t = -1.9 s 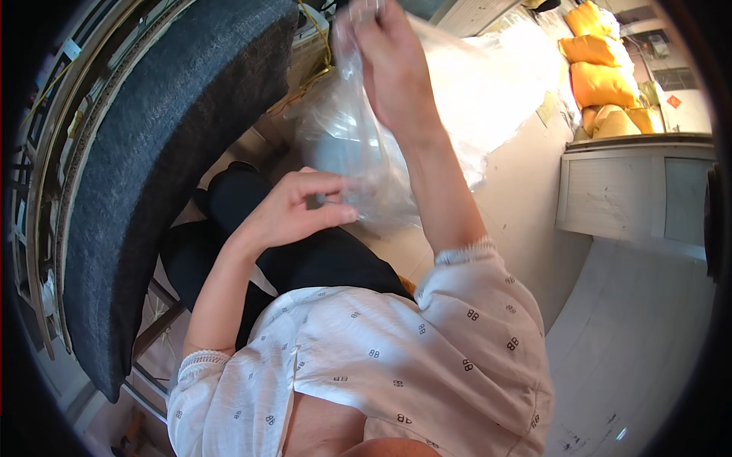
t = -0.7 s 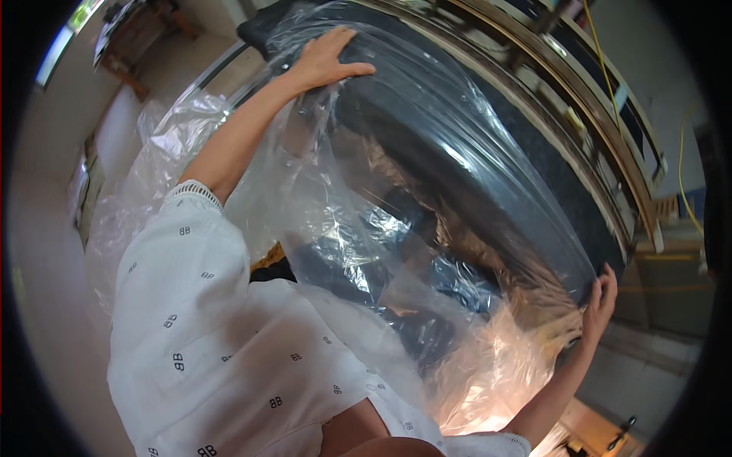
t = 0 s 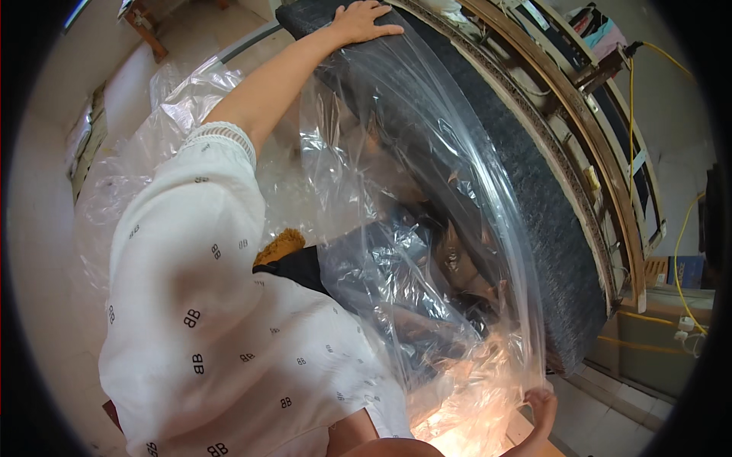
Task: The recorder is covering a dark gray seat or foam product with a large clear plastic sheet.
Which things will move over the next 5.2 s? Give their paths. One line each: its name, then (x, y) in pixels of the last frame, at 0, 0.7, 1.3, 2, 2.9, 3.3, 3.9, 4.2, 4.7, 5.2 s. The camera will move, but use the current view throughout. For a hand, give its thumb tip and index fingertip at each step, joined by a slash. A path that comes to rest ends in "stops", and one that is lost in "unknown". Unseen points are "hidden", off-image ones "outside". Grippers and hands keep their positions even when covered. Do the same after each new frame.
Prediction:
large clear plastic sheet: (429, 234) (473, 289) (436, 218) (444, 198) (419, 225) stops
large clear plastic sheet: (194, 114) (194, 114) (194, 114) (194, 114) (162, 140) (167, 149) (249, 142) (225, 160) (437, 368) (469, 367)
left hand: (401, 29)/(388, 6) (326, 10)/outside (393, 25)/(375, 9) (259, 67)/(250, 68) (251, 150)/(257, 149) (232, 167)/(239, 139) (299, 172)/(304, 153) (299, 189)/(299, 184) (437, 366)/(459, 357) (536, 210)/(532, 199)
right hand: (534, 397)/(532, 397) (586, 341)/(589, 344) (598, 319)/(608, 321) (580, 265)/(597, 259) (432, 123)/(435, 107) (299, 146)/(290, 141) (315, 282)/(309, 264) (351, 286)/(340, 270) (409, 335)/(414, 315) outside

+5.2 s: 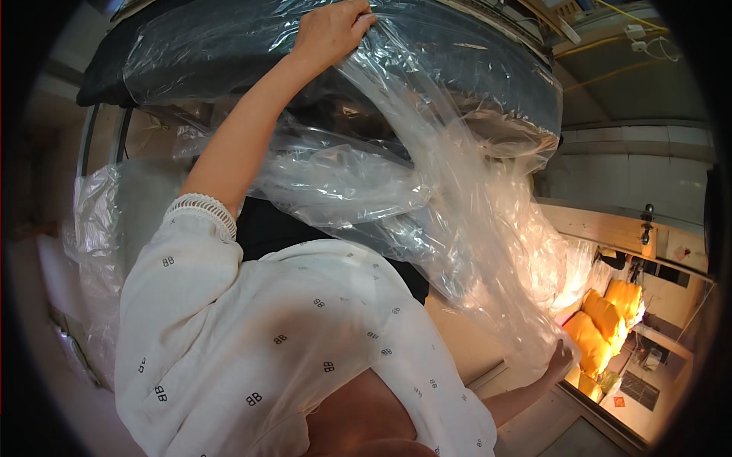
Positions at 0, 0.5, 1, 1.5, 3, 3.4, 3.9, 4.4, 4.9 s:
large clear plastic sheet: (320, 109) (320, 109) (320, 109) (320, 109) (255, 82) (250, 81) (252, 75) (347, 115) (353, 128)
large clear plastic sheet: (457, 194) (435, 179) (291, 105) (311, 99) (270, 79) (264, 80) (275, 77) (340, 122) (341, 136)
left hand: (382, 18)/(373, 15) (420, 21)/(413, 17) (129, 60)/(136, 60) (158, 35)/(147, 34) (152, 28)/(148, 32) (157, 27)/(151, 28) (151, 18)/(149, 21) (112, 44)/(106, 46) (110, 43)/(104, 47)
right hand: (565, 352)/(569, 358) (482, 51)/(476, 38) (569, 110)/(565, 111) (544, 93)/(549, 108) (527, 91)/(529, 98) (526, 95)/(527, 99) (525, 97)/(523, 103) (555, 155)/(554, 147) (506, 154)/(514, 149)

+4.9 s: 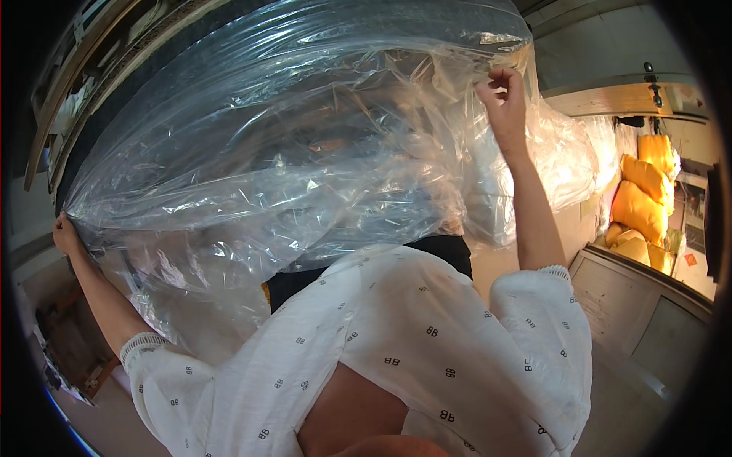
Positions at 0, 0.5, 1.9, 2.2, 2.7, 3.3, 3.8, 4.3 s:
large clear plastic sheet: (309, 149) (304, 130) (276, 113) (273, 111) (278, 103) (296, 116) (367, 149) (359, 199)
large clear plastic sheet: (303, 160) (298, 130) (279, 114) (276, 112) (278, 103) (296, 115) (383, 139) (386, 219)
left hand: (62, 212)/(60, 217) (62, 221)/(60, 226) (57, 171)/(57, 175) (56, 168)/(58, 174) (51, 189)/(56, 193) (120, 42)/(116, 32) (160, 135)/(162, 131) unknown
right hand: (477, 85)/(482, 74) (493, 7)/(491, 10) outside outside outside outside (511, 77)/(506, 66) (520, 212)/(520, 208)

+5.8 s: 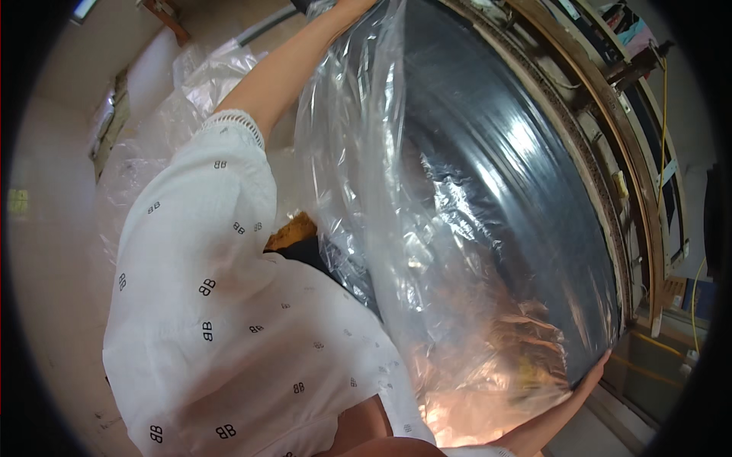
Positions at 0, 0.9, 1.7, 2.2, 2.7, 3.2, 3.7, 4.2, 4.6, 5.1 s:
large clear plastic sheet: (457, 234) (447, 270) (465, 274) (429, 248) (443, 271) (481, 274) (481, 271) (468, 250) (460, 245) (481, 213)
large clear plastic sheet: (412, 234) (434, 277) (446, 280) (408, 247) (422, 266) (438, 276) (453, 272) (457, 249) (472, 232) (481, 213)
right hand: (609, 345)/(610, 346) (469, 452)/(484, 445) (520, 404)/(528, 402) (466, 369)/(473, 370) (498, 404)/(483, 405) (545, 399)/(548, 393) (578, 378)/(572, 378) (589, 339)/(589, 340) (654, 344)/(654, 338) (631, 305)/(629, 305)

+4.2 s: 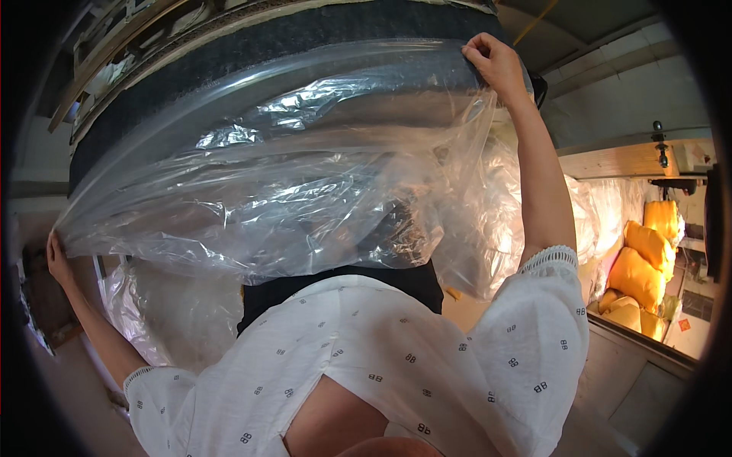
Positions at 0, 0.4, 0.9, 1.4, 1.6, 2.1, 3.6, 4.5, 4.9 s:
large clear plastic sheet: (297, 160) (260, 177) (275, 134) (276, 128) (277, 126) (273, 130) (381, 135) (256, 146) (230, 149)
large clear plastic sheet: (292, 171) (252, 162) (275, 134) (276, 128) (277, 126) (273, 130) (381, 135) (238, 160) (222, 162)
left hand: (52, 237)/(52, 233) (49, 219)/(48, 214) (79, 133)/(80, 133) (77, 132)/(74, 140) (67, 146)/(70, 151) (43, 182)/(44, 185) (91, 232)/(90, 231) (109, 118)/(109, 122) (112, 111)/(113, 113)
right hand: (467, 51)/(471, 50) outside outside outside/(484, 2) outside/(487, 3) (452, 25)/(457, 36) (479, 54)/(482, 37) (175, 109)/(173, 89) (171, 82)/(160, 78)

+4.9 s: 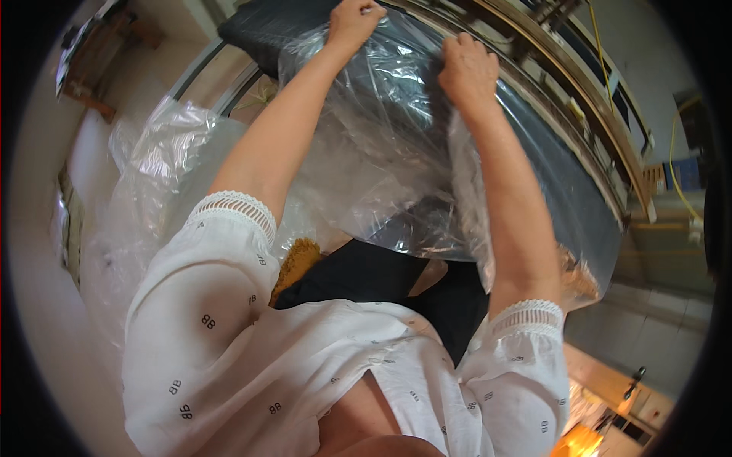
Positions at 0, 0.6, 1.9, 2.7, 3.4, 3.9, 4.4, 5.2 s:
large clear plastic sheet: (435, 154) (519, 211) (490, 217) (471, 184) (476, 169) (481, 165) (469, 193) (533, 243)
large clear plastic sheet: (417, 154) (525, 217) (490, 217) (471, 184) (476, 169) (481, 165) (469, 193) (533, 243)
left hand: (380, 9)/(375, 10) (357, 7)/(349, 2) (226, 9)/(222, 7) outside outside outside (131, 14)/(134, 11) (585, 202)/(588, 191)
right hand: (452, 62)/(450, 49) (624, 376)/(632, 369) (595, 244)/(601, 239) (627, 217)/(624, 216) (622, 206)/(625, 215) (635, 214)/(631, 218) (585, 204)/(582, 202) (581, 237)/(583, 212)

